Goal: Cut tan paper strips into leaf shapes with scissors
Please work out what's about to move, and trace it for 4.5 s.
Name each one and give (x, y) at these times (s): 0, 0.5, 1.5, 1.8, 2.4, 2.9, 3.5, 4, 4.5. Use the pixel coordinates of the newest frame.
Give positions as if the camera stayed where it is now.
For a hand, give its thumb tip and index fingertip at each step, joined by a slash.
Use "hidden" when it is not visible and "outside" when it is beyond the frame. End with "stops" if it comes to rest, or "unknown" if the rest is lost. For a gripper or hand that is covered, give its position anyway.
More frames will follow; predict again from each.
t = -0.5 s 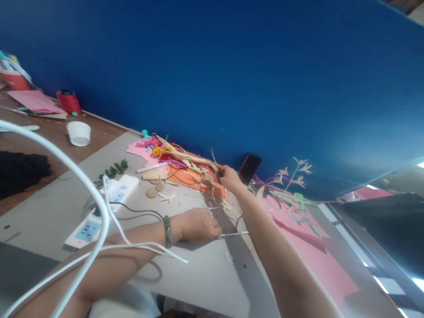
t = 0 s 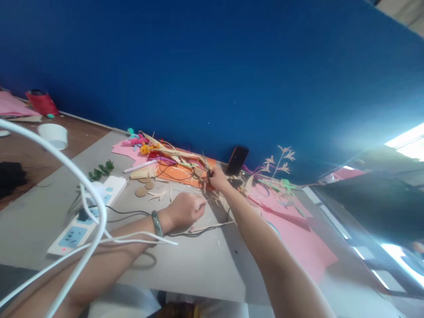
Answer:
black-handled scissors: (209, 172) (218, 180) (211, 204) stops
left hand: (203, 206)/(201, 210) (207, 193)/(204, 195) (201, 186)/(200, 189) stops
right hand: (203, 179)/(210, 176) (204, 185)/(213, 184) (203, 210)/(213, 209) (204, 212)/(214, 212) (203, 210)/(215, 212) (202, 214)/(213, 211) stops

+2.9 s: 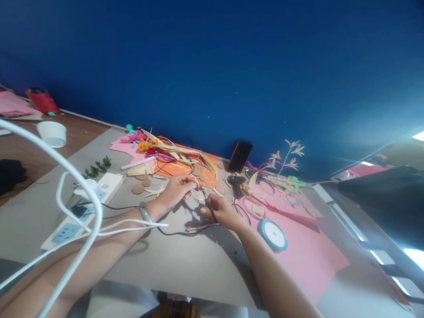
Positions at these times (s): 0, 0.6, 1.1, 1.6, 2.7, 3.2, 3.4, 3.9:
black-handled scissors: (208, 202) (208, 203) (208, 202) (208, 202) (209, 202) (222, 192) (219, 194) (222, 192)
small tan paper strip: (197, 181) (197, 181) (197, 182) (197, 181) (197, 183) (205, 198) (206, 199) (206, 189)
left hand: (197, 184)/(195, 187) (198, 183)/(196, 188) (199, 185)/(196, 189) (198, 184)/(197, 188) (199, 185)/(197, 190) (204, 198)/(199, 198) (204, 202)/(201, 202) (204, 194)/(201, 193)
right hand: (199, 212)/(211, 209) (198, 209)/(211, 209) (200, 209)/(213, 209) (199, 211)/(212, 209) (200, 210)/(215, 210) (205, 198)/(216, 195) stops

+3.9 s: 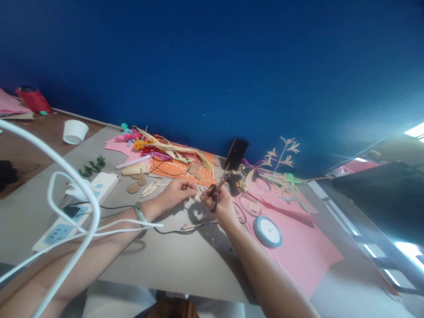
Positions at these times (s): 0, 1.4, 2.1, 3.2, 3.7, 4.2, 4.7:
black-handled scissors: (217, 190) (206, 202) stops
small tan paper strip: (201, 187) (192, 182) (193, 184) (195, 188) stops
left hand: (199, 192)/(196, 191) (194, 187)/(193, 188) (195, 189)/(193, 191) (198, 193)/(198, 201) stops
right hand: (201, 195)/(209, 192) (196, 212)/(210, 209) (201, 215)/(215, 211) (201, 217)/(213, 210) (202, 218)/(215, 210) (201, 218)/(216, 211) (200, 216)/(212, 211)

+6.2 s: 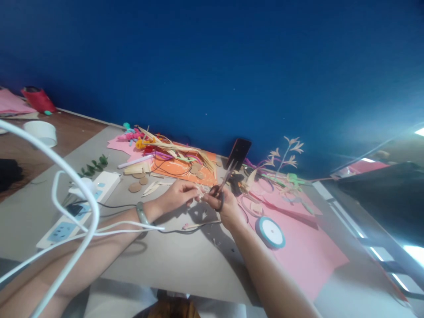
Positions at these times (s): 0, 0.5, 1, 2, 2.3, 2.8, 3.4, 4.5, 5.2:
black-handled scissors: (220, 190) (218, 190) (213, 191) (206, 201) (206, 201) (207, 200) (217, 191) (201, 184) (206, 187)
small tan paper strip: (201, 193) (203, 196) (202, 192) (196, 182) (197, 183) (196, 184) (199, 191) hidden hidden
left hand: (201, 192)/(201, 199) (204, 194)/(202, 195) (202, 191)/(200, 193) (196, 186)/(194, 185) (196, 186)/(193, 186) (197, 186)/(194, 188) (196, 186)/(195, 188) (189, 257)/(184, 255) (196, 185)/(193, 188)
right hand: (203, 196)/(212, 194) (204, 200)/(208, 200) (205, 198)/(206, 200) (196, 211)/(209, 208) (197, 211)/(211, 208) (199, 206)/(215, 206) (204, 198)/(211, 194) (203, 192)/(207, 189) (206, 196)/(210, 193)

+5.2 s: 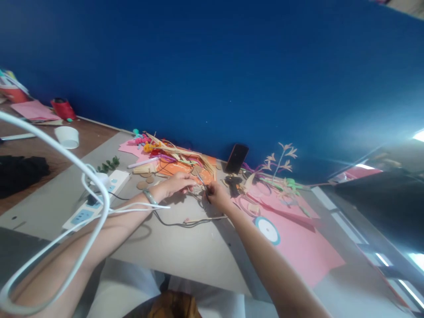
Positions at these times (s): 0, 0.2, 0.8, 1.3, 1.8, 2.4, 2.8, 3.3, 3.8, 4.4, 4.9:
black-handled scissors: (206, 187) (210, 188) (207, 190) (210, 191) (216, 188) (207, 197) (203, 202) (201, 201) (201, 201) (214, 191) (214, 191)
left hand: (196, 184)/(194, 187) (180, 197)/(182, 198) (185, 193)/(187, 195) (182, 194)/(183, 197) (195, 194)/(195, 194) (194, 189)/(194, 194) (192, 186)/(193, 190) (193, 186)/(192, 192) (193, 187)/(192, 193) (195, 197)/(194, 196) (197, 196)/(196, 192)
right hand: (206, 196)/(210, 193) (206, 195)/(210, 193) (211, 199)/(211, 196) (210, 199)/(214, 197) (203, 193)/(211, 192) (197, 201)/(208, 200) (195, 210)/(207, 208) (193, 210)/(205, 208) (195, 207)/(207, 208) (199, 198)/(208, 195) (199, 198)/(208, 195)

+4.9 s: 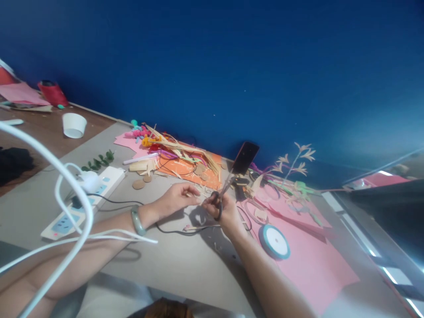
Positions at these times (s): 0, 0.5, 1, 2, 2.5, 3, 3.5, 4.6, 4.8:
black-handled scissors: (220, 197) (220, 197) (203, 209) (204, 209) (205, 206) (203, 207) (203, 207) (209, 201) (213, 200)
small tan paper strip: (201, 202) (199, 196) (193, 186) (193, 184) (196, 192) (196, 190) (198, 194) (198, 202) (197, 198)
left hand: (200, 202)/(199, 196) (200, 199)/(196, 202) (194, 191)/(194, 192) (196, 189)/(194, 193) (196, 196)/(192, 195) (198, 192)/(196, 194) (198, 194)/(196, 199) (196, 197)/(194, 197) (196, 198)/(196, 196)
right hand: (202, 204)/(212, 200) (202, 200)/(212, 200) (193, 216)/(205, 215) (194, 218)/(207, 217) (197, 217)/(207, 214) (195, 215)/(207, 215) (197, 212)/(205, 218) (200, 208)/(211, 211) (201, 211)/(211, 207)

